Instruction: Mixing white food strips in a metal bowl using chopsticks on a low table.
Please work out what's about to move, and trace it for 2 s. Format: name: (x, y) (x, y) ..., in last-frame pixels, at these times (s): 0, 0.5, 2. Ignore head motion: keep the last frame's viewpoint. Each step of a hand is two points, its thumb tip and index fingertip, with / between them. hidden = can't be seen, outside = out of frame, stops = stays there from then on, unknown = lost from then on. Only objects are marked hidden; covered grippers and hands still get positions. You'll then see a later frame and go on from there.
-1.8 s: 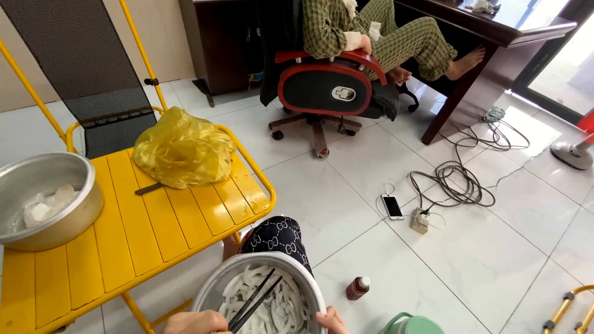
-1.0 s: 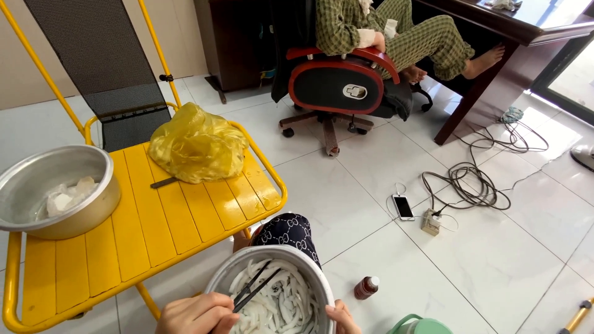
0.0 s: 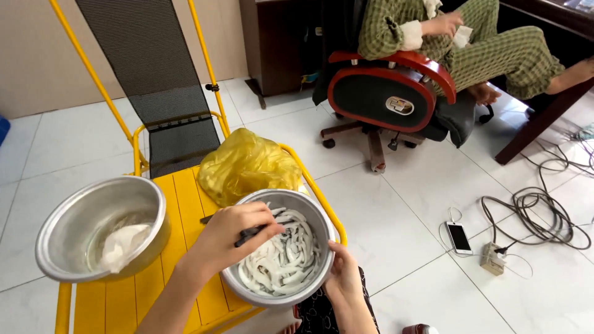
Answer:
pair of black chopsticks: (260, 231) (245, 200) (257, 222)
white food strips: (278, 255) (266, 234) (267, 240)
left hand: (283, 229)/(276, 237) (262, 204)/(257, 215) (275, 209)/(271, 222)
right hand: (327, 244)/(324, 237) (326, 239)/(325, 247) (329, 235)/(320, 223)

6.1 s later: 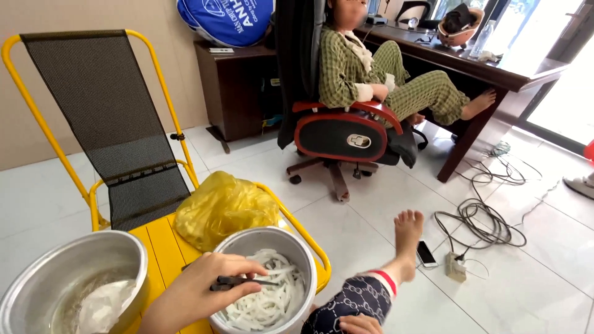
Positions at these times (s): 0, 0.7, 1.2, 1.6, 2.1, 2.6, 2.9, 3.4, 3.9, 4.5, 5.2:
pair of black chopsticks: (241, 283) (239, 273) (230, 265) (230, 270) (225, 273) (227, 265) (228, 260) (226, 262) (224, 254) (236, 280) (221, 260)
left hand: (264, 288)/(268, 279) (257, 275)/(263, 268) (250, 267)/(256, 260) (252, 271)/(258, 263) (246, 274)/(254, 265) (248, 268)/(252, 264) (242, 248)/(251, 250) (247, 253)/(251, 256) (243, 246)/(253, 241) (262, 275)/(273, 269) (236, 251)/(246, 254)
right hand: (347, 332)/(339, 322) (406, 318)/(394, 313) (376, 298)/(364, 290) (386, 320)/(377, 314) outside/(415, 330) (321, 286)/(317, 281) (324, 282)/(318, 294) (327, 281)/(310, 288) (329, 283)/(315, 282) (331, 285)/(313, 280) (332, 288)/(316, 283)

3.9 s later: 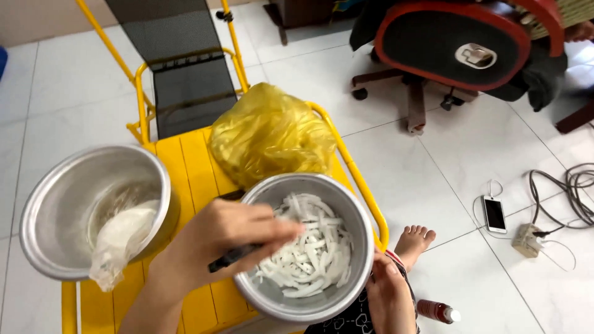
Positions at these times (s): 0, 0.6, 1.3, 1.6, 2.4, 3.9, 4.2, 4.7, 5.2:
pair of black chopsticks: (255, 248) (268, 294) (252, 245) (287, 271) (247, 250) (248, 230) (286, 249) (293, 238) (261, 249)
white food strips: (306, 247) (301, 240) (304, 242) (302, 234) (300, 248) (301, 249) (310, 253) (311, 256) (307, 249)
left hand: (287, 240)/(302, 237) (307, 295)/(327, 296) (276, 235)/(289, 242) (325, 275)/(341, 276) (268, 240)/(279, 234) (263, 225)/(288, 219) (317, 247)/(342, 249) (316, 227)/(338, 212) (279, 246)/(306, 251)
right hand: (387, 265)/(369, 256) (391, 270)/(367, 252) (390, 272)/(370, 256) (390, 274)/(370, 256) (390, 273)/(369, 256) (399, 275)/(372, 256) (409, 276)/(369, 254) stops

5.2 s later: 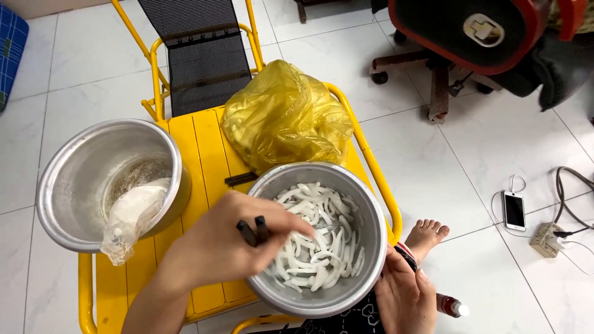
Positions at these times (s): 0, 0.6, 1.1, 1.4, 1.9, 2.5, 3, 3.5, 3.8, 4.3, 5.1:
metal mixing bowl of white strips: (312, 239) (312, 238) (312, 239) (312, 241) (312, 242) (312, 242) (313, 242) (314, 249) (315, 254) (326, 240) (325, 237)
pair of black chopsticks: (267, 237) (292, 230) (280, 238) (308, 240) (278, 195) (306, 247) (276, 197) (273, 252) (274, 243) (268, 244) (271, 232)
white food strips: (316, 238) (314, 239) (317, 239) (320, 245) (313, 239) (318, 245) (308, 242) (316, 251) (316, 259) (330, 241) (326, 235)
left hand: (286, 235)/(314, 242) (314, 205)/(341, 204) (299, 241)/(326, 243) (338, 231)/(363, 229) (296, 175)/(315, 170) (331, 244)/(363, 242) (293, 177)/(316, 169) (283, 242)/(303, 247) (288, 236)/(318, 249) (304, 245)/(325, 239) (294, 240)/(300, 242)
right hand: (419, 270)/(379, 247) (418, 269)/(381, 245) (417, 271)/(383, 246) (417, 272)/(382, 247) (418, 272)/(381, 247) (418, 274)/(382, 247) (418, 272)/(382, 246) (419, 273)/(384, 246) (428, 274)/(382, 247) (451, 272)/(399, 245) (440, 272)/(396, 245)

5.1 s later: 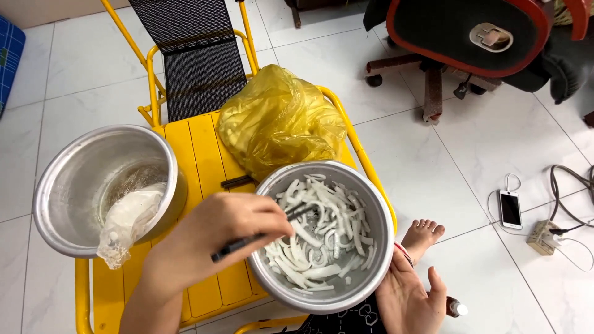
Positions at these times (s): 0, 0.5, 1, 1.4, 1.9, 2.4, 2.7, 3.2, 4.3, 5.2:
pair of black chopsticks: (265, 233) (258, 224) (277, 231) (253, 237) (263, 214) (274, 208) (272, 234) (301, 263) (242, 235) (256, 277)
left hand: (287, 239)/(293, 241) (280, 225)/(286, 223) (295, 234)/(311, 240) (281, 239)/(294, 239) (282, 214)/(293, 214) (291, 212)/(302, 213) (297, 236)/(305, 240) (317, 270)/(329, 279) (252, 237)/(272, 239) (283, 286)/(308, 283)

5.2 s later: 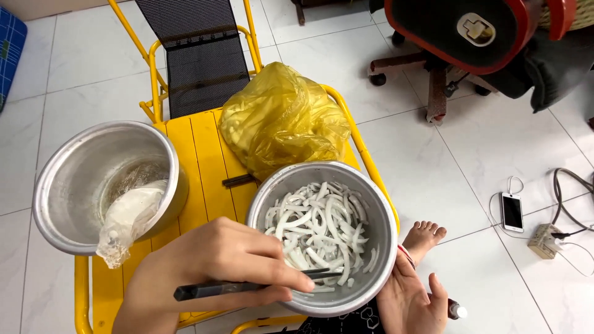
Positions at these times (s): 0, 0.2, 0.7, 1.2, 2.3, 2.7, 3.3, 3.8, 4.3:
pair of black chopsticks: (260, 283) (264, 281) (268, 225) (281, 234) (310, 242) (287, 221) (281, 216) (277, 200) (237, 221)
left hand: (288, 293)/(313, 290) (293, 291)/(310, 289) (295, 229)/(305, 227) (298, 234)/(313, 244) (331, 253)/(339, 254) (311, 227)/(318, 223) (305, 216)/(314, 210) (306, 209)/(300, 203) (269, 216)/(271, 224)
right hand: (434, 275)/(393, 248) (433, 275)/(392, 247) (434, 275)/(392, 247) (433, 276)/(391, 247) (395, 274)/(389, 242) stops

